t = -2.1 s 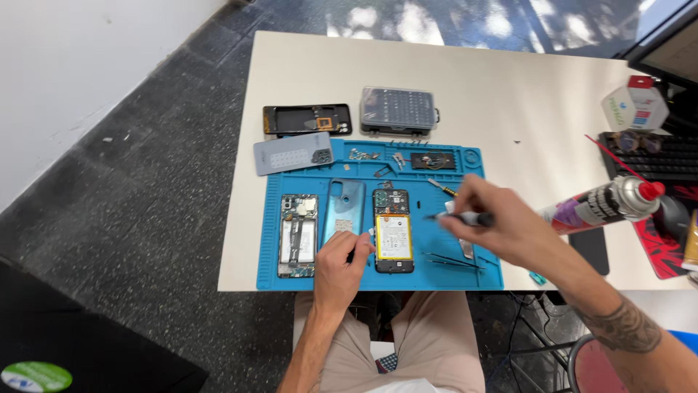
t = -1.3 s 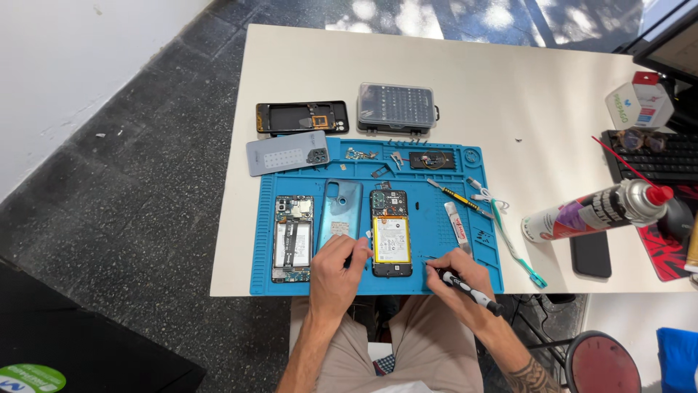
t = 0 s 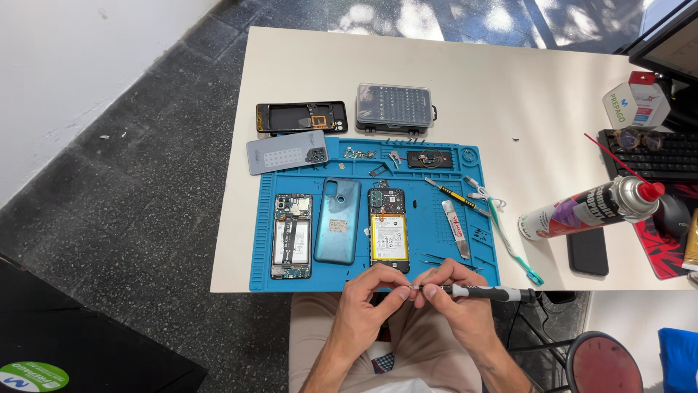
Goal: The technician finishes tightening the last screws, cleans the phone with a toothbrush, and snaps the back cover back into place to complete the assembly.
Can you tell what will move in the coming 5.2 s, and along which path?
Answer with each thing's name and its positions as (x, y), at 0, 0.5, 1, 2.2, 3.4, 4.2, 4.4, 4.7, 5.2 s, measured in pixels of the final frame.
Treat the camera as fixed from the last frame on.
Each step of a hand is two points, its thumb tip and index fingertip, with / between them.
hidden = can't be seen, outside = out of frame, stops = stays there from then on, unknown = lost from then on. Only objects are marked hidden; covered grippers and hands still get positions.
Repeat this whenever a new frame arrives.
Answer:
black and white precision screwdriver: (478, 291) (468, 293) (467, 290) (411, 261) (388, 254) (397, 266) hidden hidden hidden
left hand: (408, 289)/(407, 289) (408, 288)/(407, 288) (406, 287)/(405, 287) (409, 279)/(412, 250) (391, 263)/(396, 265) (404, 273)/(406, 262) (385, 257)/(400, 240) (375, 249)/(387, 242) (368, 249)/(377, 244)
right hand: (425, 284)/(429, 293) (426, 284)/(434, 293) (421, 282)/(426, 289) (381, 276)/(391, 278) (535, 257)/(552, 270) (394, 272)/(412, 268) (397, 261)/(421, 252) (403, 263)/(417, 257) (395, 258)/(428, 259)

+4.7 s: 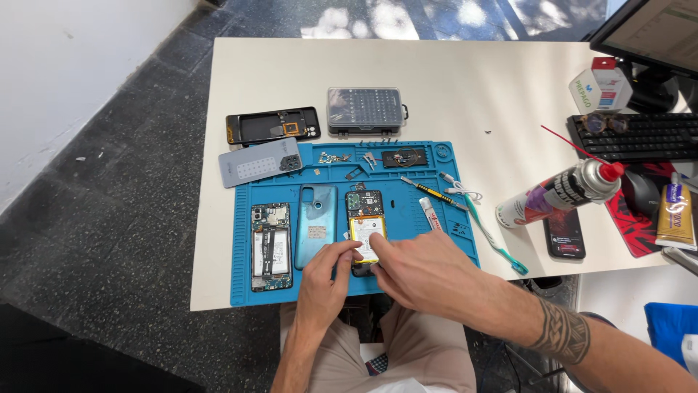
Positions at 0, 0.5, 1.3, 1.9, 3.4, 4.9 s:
black and white precision screwdriver: hidden hidden (464, 232) (471, 298) (460, 281) (467, 294)
black tweezers: (420, 256) (420, 256) (420, 256) (420, 256) (427, 242) (429, 224)
left hand: (349, 254)/(361, 245) (342, 255)/(352, 248) (337, 253)/(347, 247) (332, 255)/(339, 248) (317, 258)/(328, 282) (409, 298)/(409, 286)
right hand: (377, 265)/(390, 258) (369, 262)/(402, 259) (437, 242)/(457, 245) (430, 280)/(427, 272) (441, 263)/(444, 250) (426, 289)/(430, 295)

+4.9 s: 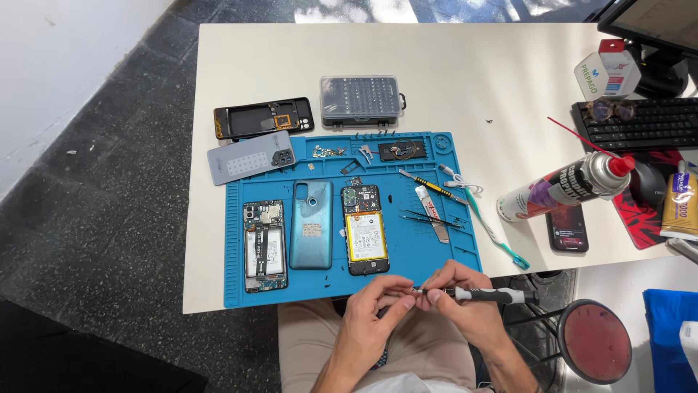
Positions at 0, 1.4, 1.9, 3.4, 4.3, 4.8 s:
black and white precision screwdriver: (471, 295) (452, 297) (388, 255) (352, 271) hidden hidden
left hand: (411, 299)/(411, 287) (397, 302)/(397, 282) (321, 291)/(326, 281) (340, 258)/(348, 258) (315, 247)/(329, 246) (314, 248)/(328, 247)
right hand: (428, 289)/(433, 295) (409, 294)/(412, 299) (361, 271)/(361, 272) (359, 274)/(366, 270) (346, 261)/(387, 261) (359, 263)/(375, 255)

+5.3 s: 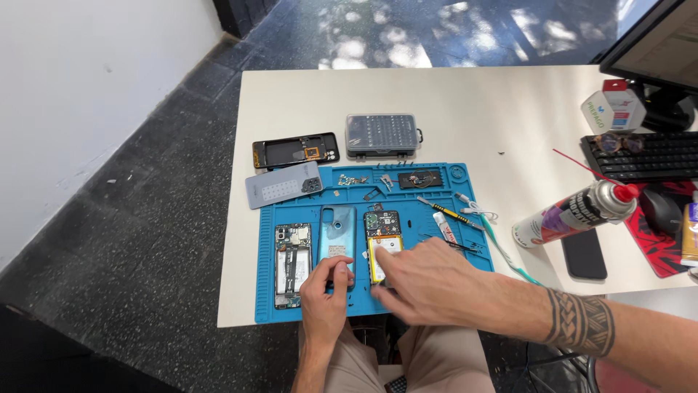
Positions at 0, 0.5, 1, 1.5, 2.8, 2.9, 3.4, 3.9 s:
black and white precision screwdriver: hidden hidden hidden (476, 285) (493, 260) (484, 261) (465, 269) (429, 272)
flat metal pry tool with red lettering: (446, 230) (446, 230) (446, 230) (446, 230) (465, 232) (456, 234) (451, 230) (451, 230)
left hand: (341, 265)/(353, 264) (343, 266)/(353, 264) (342, 267)/(352, 265) (389, 281)/(373, 257) (416, 281)/(384, 248) (422, 288)/(380, 247) (388, 276)/(371, 252) (406, 280)/(378, 251)
right hand: (372, 288)/(397, 272) (369, 279)/(404, 279) (382, 291)/(388, 278) (451, 282)/(465, 283) (491, 262)/(483, 247) (470, 251)/(472, 248) (458, 257)/(456, 245) (421, 262)/(423, 254)

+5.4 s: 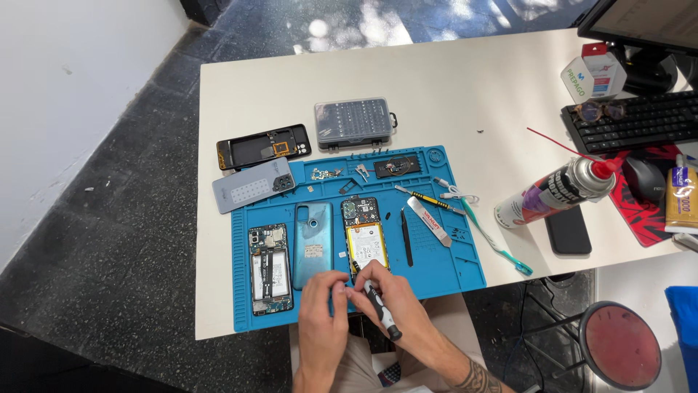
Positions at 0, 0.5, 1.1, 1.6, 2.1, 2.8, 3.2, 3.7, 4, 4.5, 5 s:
black and white precision screwdriver: (377, 306) (488, 297) (468, 271) (458, 274) (443, 310) (434, 296) (433, 291) (433, 290) (434, 286) (421, 271) (379, 254)
left hand: (341, 285)/(346, 281) (350, 294)/(353, 290) (347, 298)/(349, 294) (346, 300)/(349, 295) (410, 288)/(412, 282) (372, 282)/(370, 281) (370, 287)/(370, 287) (372, 291)/(372, 290) (372, 291)/(372, 287) (350, 293)/(344, 280) (323, 288)/(328, 284)
right hand: (346, 293)/(358, 293) (462, 269)/(448, 250) (458, 251)/(464, 245) (476, 249)/(473, 251) (411, 281)/(416, 291) (389, 284)/(390, 276) (383, 288)/(385, 287) (386, 290)/(387, 291) (386, 285)/(388, 289) (375, 276)/(383, 284) (357, 275)/(364, 275)

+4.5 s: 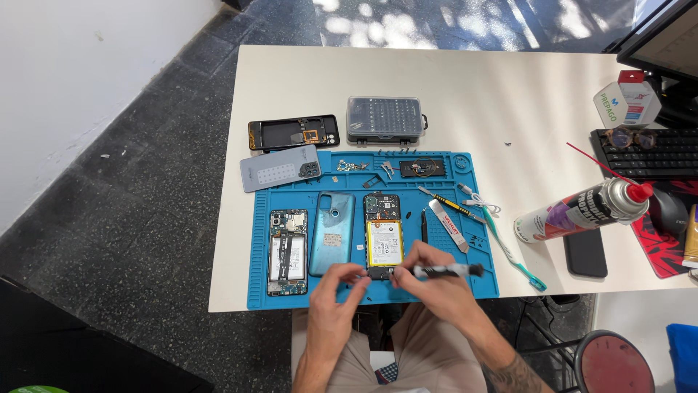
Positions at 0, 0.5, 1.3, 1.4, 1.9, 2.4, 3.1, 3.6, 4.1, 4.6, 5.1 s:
black and white precision screwdriver: (443, 271) (401, 249) (388, 252) hidden hidden hidden hidden hidden hidden hidden hidden
left hand: (368, 284)/(364, 271) (343, 275)/(348, 273) (383, 261)/(385, 255) (385, 261)/(388, 260) (346, 248)/(357, 251) (335, 245)/(347, 249) (344, 248)/(356, 248) (349, 242)/(372, 242) (338, 236)/(363, 241) stops
right hand: (396, 271)/(403, 279) (378, 267)/(384, 268) (386, 268)/(373, 237) (391, 268)/(394, 262) (378, 260)/(395, 257) (377, 258)/(398, 259) (380, 255)/(395, 256) (374, 260)/(388, 256) (378, 258)/(391, 258) (375, 260)/(390, 256) (383, 264)/(390, 260)

